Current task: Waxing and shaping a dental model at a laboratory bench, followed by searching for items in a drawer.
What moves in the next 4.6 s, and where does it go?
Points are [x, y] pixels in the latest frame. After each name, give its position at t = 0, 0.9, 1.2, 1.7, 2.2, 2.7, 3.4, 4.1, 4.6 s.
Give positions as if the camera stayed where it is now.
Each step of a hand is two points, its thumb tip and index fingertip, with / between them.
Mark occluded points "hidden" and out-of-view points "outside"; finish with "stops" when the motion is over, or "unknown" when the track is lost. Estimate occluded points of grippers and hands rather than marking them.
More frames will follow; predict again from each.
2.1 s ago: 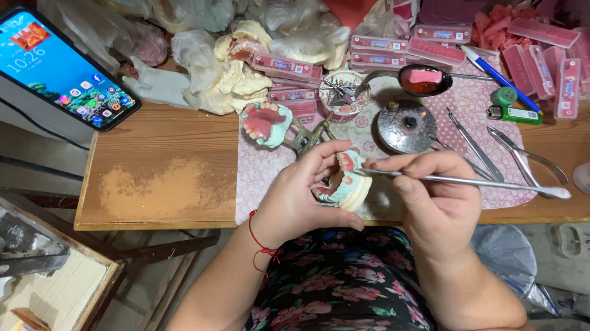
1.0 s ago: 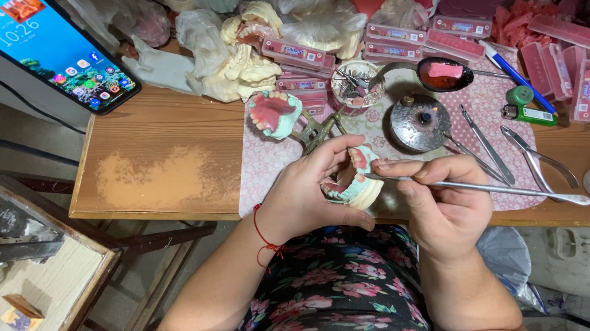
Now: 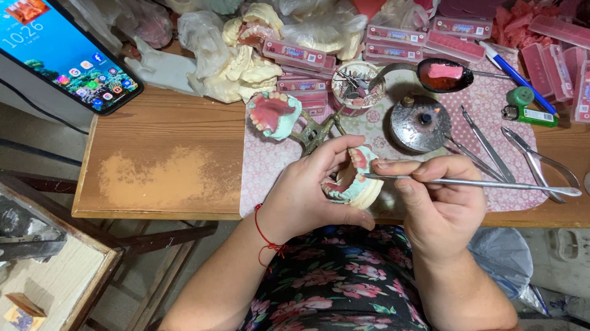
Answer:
long metal wax spatula with spoon end: [472, 183] [561, 132] outside outside [498, 202] [463, 213] [460, 217] [459, 220] [454, 215]
right hand: [404, 180]/[423, 176] [510, 111]/[547, 119] [498, 61]/[527, 59] [535, 58]/[563, 59] [421, 188]/[436, 182] [394, 195]/[418, 193] [394, 199]/[415, 195] [392, 203]/[414, 201] [396, 200]/[419, 195]

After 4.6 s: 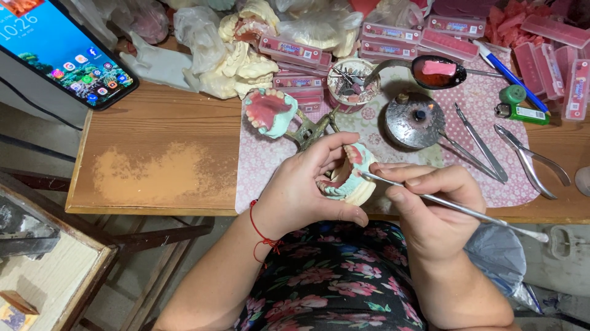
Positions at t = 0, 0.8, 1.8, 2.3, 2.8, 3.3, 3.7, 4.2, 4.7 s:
hinged articulator with upper and lower dental models: [309, 131] [310, 131] [320, 137] [320, 138] [320, 140] [320, 154] [306, 183] [309, 180] [339, 169]
long metal wax spatula with spoon end: [450, 204] [446, 209] outside outside [503, 127] [492, 127] stops
left hand: [363, 224]/[355, 138] [363, 224]/[356, 138] [368, 229]/[360, 146] [367, 227]/[360, 145] [368, 227]/[362, 148] [371, 246]/[361, 151] [364, 270]/[362, 195] [327, 268]/[313, 220] [337, 161]/[311, 140]
right hand: [392, 193]/[416, 188] [386, 196]/[411, 191] [508, 69]/[539, 60] [525, 69]/[548, 62] [492, 127]/[495, 115] [363, 237]/[362, 160] [370, 261]/[361, 196] [373, 252]/[367, 188] [375, 246]/[383, 186]

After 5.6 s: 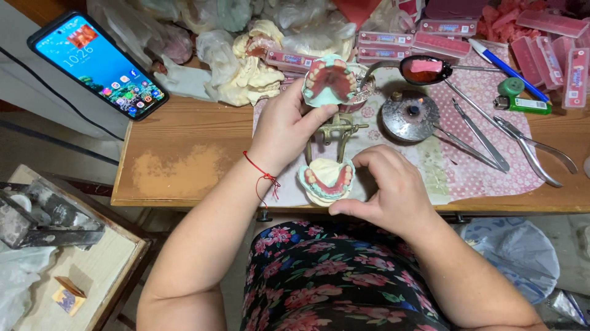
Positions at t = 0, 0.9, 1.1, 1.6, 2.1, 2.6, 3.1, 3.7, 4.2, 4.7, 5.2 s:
hinged articulator with upper and lower dental models: [332, 131] [337, 135] [332, 145] [339, 150] [336, 152] [333, 125] [338, 120] [331, 116] [337, 105] [356, 85] [348, 84]
slim metal wax carver with pointed end: [466, 147] [466, 147] [466, 147] [466, 147] [466, 147] [466, 147] [466, 147] [467, 148] [499, 147] [479, 119] [496, 94]
left hand: [334, 105]/[324, 91] [339, 120]/[322, 97] [344, 126]/[332, 99] [323, 124]/[334, 104] [322, 126]/[332, 105] [333, 106]/[318, 85] [337, 100]/[325, 75] [321, 102]/[321, 108] [327, 79]/[328, 95] [344, 58]/[338, 68] [335, 57]/[331, 67]
right hand: [328, 205]/[357, 168] [335, 193]/[357, 161] [335, 193]/[354, 159] [324, 190]/[347, 154] [325, 193]/[346, 157] [334, 186]/[356, 150] [329, 188]/[355, 154] [443, 144]/[454, 136] [462, 159]/[492, 119] [484, 112]/[460, 105] [499, 84]/[488, 82]

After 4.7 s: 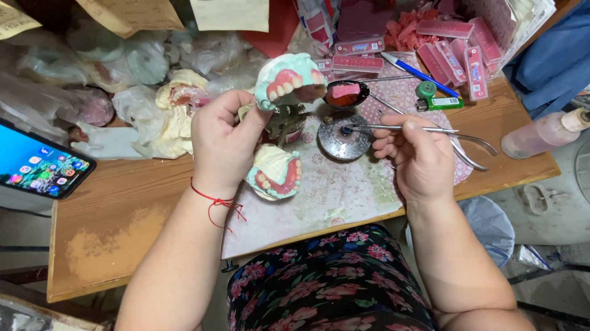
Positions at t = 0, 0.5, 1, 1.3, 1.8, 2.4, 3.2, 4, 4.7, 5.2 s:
slim metal wax carver with pointed end: [406, 128] [412, 104] [419, 114] [402, 123] [401, 124] [353, 178] [355, 185] [399, 132] stops
left hand: [265, 102]/[264, 112] [257, 101]/[257, 110] [256, 103]/[257, 111] [256, 105]/[257, 111] [258, 106]/[257, 115] stops
right hand: [406, 124]/[386, 120] [412, 98]/[403, 97] [424, 108]/[411, 108] [412, 119]/[400, 118] [407, 119]/[398, 119] [357, 178]/[350, 174] [358, 188]/[352, 180] [401, 123]/[391, 126] stops

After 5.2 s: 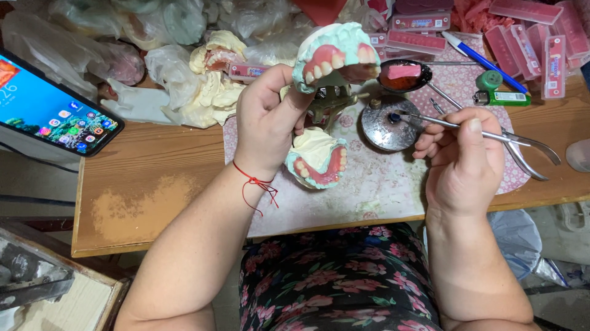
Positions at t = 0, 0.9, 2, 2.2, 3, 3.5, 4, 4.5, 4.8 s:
slim metal wax carver with pointed end: [464, 129] [407, 206] [405, 198] [403, 198] [391, 193] [395, 201] [488, 115] [484, 97] [456, 117]
left hand: [309, 84]/[312, 88] [308, 82]/[311, 85] [307, 82]/[310, 88] [307, 82]/[310, 87] [311, 86]/[308, 95] [308, 84]/[307, 92] [296, 83]/[305, 85] [296, 81]/[301, 91] [301, 84]/[302, 96]
right hand: [471, 118]/[456, 120] [405, 206]/[389, 198] [404, 199]/[386, 191] [403, 200]/[382, 190] [386, 199]/[370, 184] [392, 209]/[373, 193] [490, 104]/[472, 104] [494, 86]/[471, 87] [467, 109]/[448, 110]

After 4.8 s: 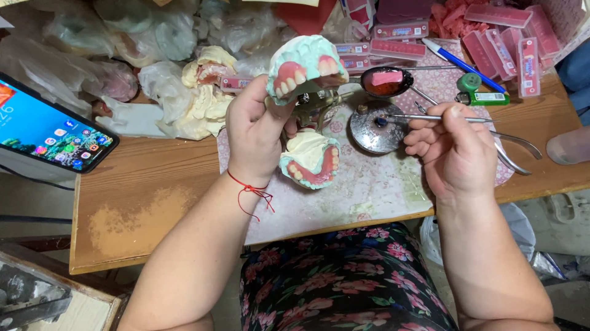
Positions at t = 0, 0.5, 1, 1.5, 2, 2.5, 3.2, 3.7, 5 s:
slim metal wax carver with pointed end: [440, 118] [393, 167] [390, 173] [395, 181] [385, 193] [384, 207] [457, 100] [438, 153] [378, 204]
left hand: [290, 92]/[292, 104] [292, 95]/[300, 97] [293, 91]/[297, 98] [293, 91]/[297, 97] [294, 91]/[300, 89] [288, 90]/[294, 97] [279, 95]/[291, 93] [273, 94]/[288, 99] [273, 93]/[289, 91]
right hand: [449, 109]/[431, 111] [398, 161]/[382, 163] [394, 169]/[379, 170] [398, 181]/[381, 175] [380, 195]/[366, 184] [377, 213]/[362, 198] [460, 89]/[441, 90] [445, 147]/[421, 145] [374, 216]/[360, 195]

